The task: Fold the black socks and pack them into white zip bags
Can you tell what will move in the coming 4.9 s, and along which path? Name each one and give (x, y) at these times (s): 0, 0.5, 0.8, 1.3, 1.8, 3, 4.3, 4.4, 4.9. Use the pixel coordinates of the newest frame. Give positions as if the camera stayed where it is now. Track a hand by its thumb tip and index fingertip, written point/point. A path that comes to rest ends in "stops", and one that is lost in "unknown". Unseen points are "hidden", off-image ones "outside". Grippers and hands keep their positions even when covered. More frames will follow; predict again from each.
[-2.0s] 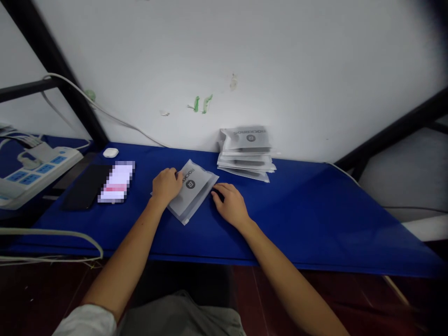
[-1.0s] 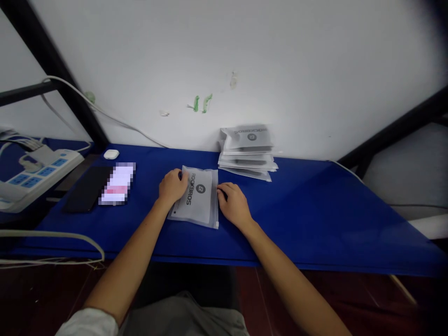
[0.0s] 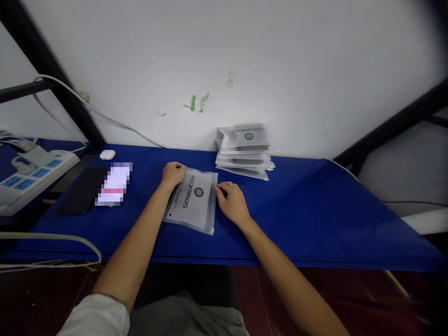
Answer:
white translucent zip bag: (192, 200) (193, 201) (195, 211) (193, 209) (198, 210) (199, 178) (163, 160) stops
black socks: hidden hidden hidden hidden hidden (193, 212) (192, 194) stops
left hand: (184, 168)/(186, 169) (191, 161)/(194, 163) (193, 169)/(198, 171) (169, 197)/(166, 204) (161, 196)/(166, 199) (159, 157)/(165, 160) (175, 188)/(175, 179) (178, 192)/(178, 183) (178, 196)/(180, 185)
right hand: (217, 189)/(213, 189) (217, 177)/(215, 169) (202, 169)/(199, 171) (206, 180)/(203, 183) (209, 178)/(208, 182) (244, 153)/(240, 156) (197, 172)/(194, 165) (199, 184)/(196, 175) (202, 193)/(201, 180)

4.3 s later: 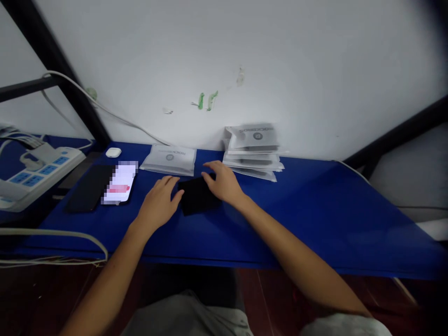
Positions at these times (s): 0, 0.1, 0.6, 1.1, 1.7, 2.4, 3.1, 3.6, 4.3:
left hand: (181, 189)/(182, 179) (184, 193)/(184, 183) (185, 196)/(187, 185) (185, 196)/(190, 189) (185, 196)/(189, 188) (207, 205)/(209, 192) (208, 208)/(212, 195) (214, 209)/(215, 195) (212, 203)/(212, 201)
right hand: (204, 173)/(201, 165) (206, 184)/(202, 175) (209, 194)/(207, 181) (214, 191)/(213, 177) (214, 192)/(214, 178) (224, 190)/(217, 185) (228, 185)/(221, 184) (229, 186)/(221, 184) (225, 193)/(217, 186)

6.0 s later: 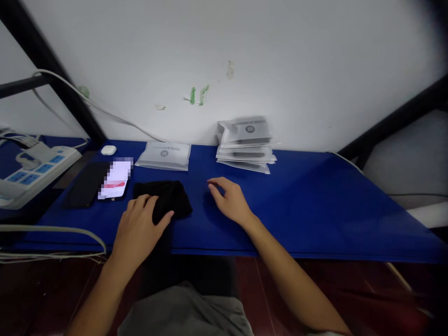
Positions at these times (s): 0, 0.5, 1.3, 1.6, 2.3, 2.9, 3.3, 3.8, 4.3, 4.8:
black socks: (165, 201) (192, 200) (187, 192) (187, 192) (194, 188) (196, 197) (191, 193) (189, 202) (196, 194) (193, 193)
left hand: (166, 210)/(158, 199) (176, 217)/(177, 205) (177, 192)/(173, 187) (172, 177)/(171, 171) (156, 162)/(157, 175) (175, 192)/(168, 188) (178, 210)/(179, 203) (178, 232)/(173, 238) (175, 203)/(166, 188) (165, 195)/(155, 180)
right hand: (210, 185)/(205, 183) (218, 197)/(214, 194) (220, 187)/(220, 184) (222, 175)/(220, 175) (248, 180)/(251, 187) (226, 184)/(220, 178) (209, 219)/(208, 210) (212, 223)/(210, 219) (223, 194)/(221, 180) (213, 209)/(216, 185)

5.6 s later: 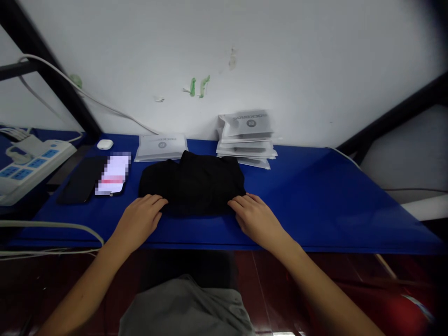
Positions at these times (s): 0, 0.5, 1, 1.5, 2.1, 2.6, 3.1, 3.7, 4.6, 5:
black socks: (193, 185) (195, 191) (193, 191) (197, 195) (196, 195) (197, 191) (191, 191) (194, 198) (190, 193) (203, 193)
left hand: (157, 209)/(169, 203) (154, 209)/(159, 203) (180, 210)/(181, 196) (163, 197)/(165, 201) (162, 194)/(162, 194) (164, 185)/(167, 177) (156, 211)/(172, 196) (155, 215)/(167, 205) (183, 197)/(179, 182) (192, 197)/(192, 183)
right hand: (241, 210)/(226, 207) (247, 209)/(242, 209) (226, 202)/(220, 194) (246, 198)/(241, 202) (245, 205)/(242, 206) (241, 186)/(239, 176) (234, 218)/(220, 199) (245, 214)/(232, 212) (222, 202)/(216, 187) (238, 191)/(235, 178)

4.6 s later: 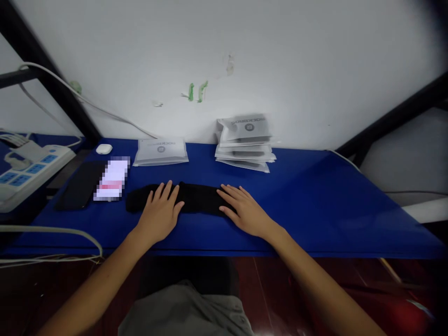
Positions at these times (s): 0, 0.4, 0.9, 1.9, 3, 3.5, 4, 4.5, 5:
black socks: (189, 198) (201, 197) (203, 198) (203, 199) (193, 196) (190, 193) (190, 194) (190, 192) (213, 194)
left hand: (181, 202)/(178, 187) (191, 202)/(190, 187) (190, 201)/(191, 188) (188, 201)/(189, 187) (151, 197)/(135, 189) (144, 193)/(132, 192) (142, 193)/(133, 191) (141, 188)/(138, 184) (213, 190)/(211, 177)
right hand: (220, 207)/(215, 191) (237, 195)/(234, 182) (242, 192)/(251, 189) (249, 202)/(252, 201) (241, 198)/(242, 196) (236, 196)/(235, 186) (234, 199)/(231, 190) stops

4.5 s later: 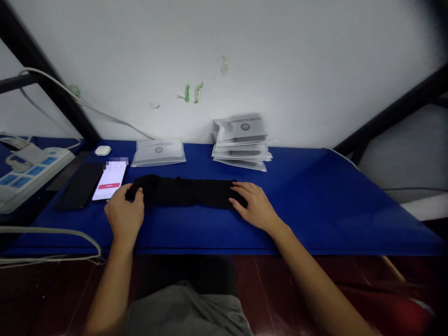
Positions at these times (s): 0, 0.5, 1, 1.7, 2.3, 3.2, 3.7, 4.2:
black socks: (188, 191) (210, 193) (206, 192) (187, 188) (202, 190) (195, 190) (213, 189) (223, 187)
left hand: (139, 188)/(136, 184) (209, 189)/(207, 176) (176, 182)/(170, 180) (171, 182)/(164, 177) (216, 206)/(209, 187) (164, 194)/(164, 188) stops
right hand: (231, 198)/(228, 189) (231, 198)/(228, 189) (232, 198)/(229, 187) (230, 198)/(229, 186) (231, 197)/(229, 188) (195, 198)/(188, 186) (204, 200)/(213, 185) (203, 195)/(205, 180)

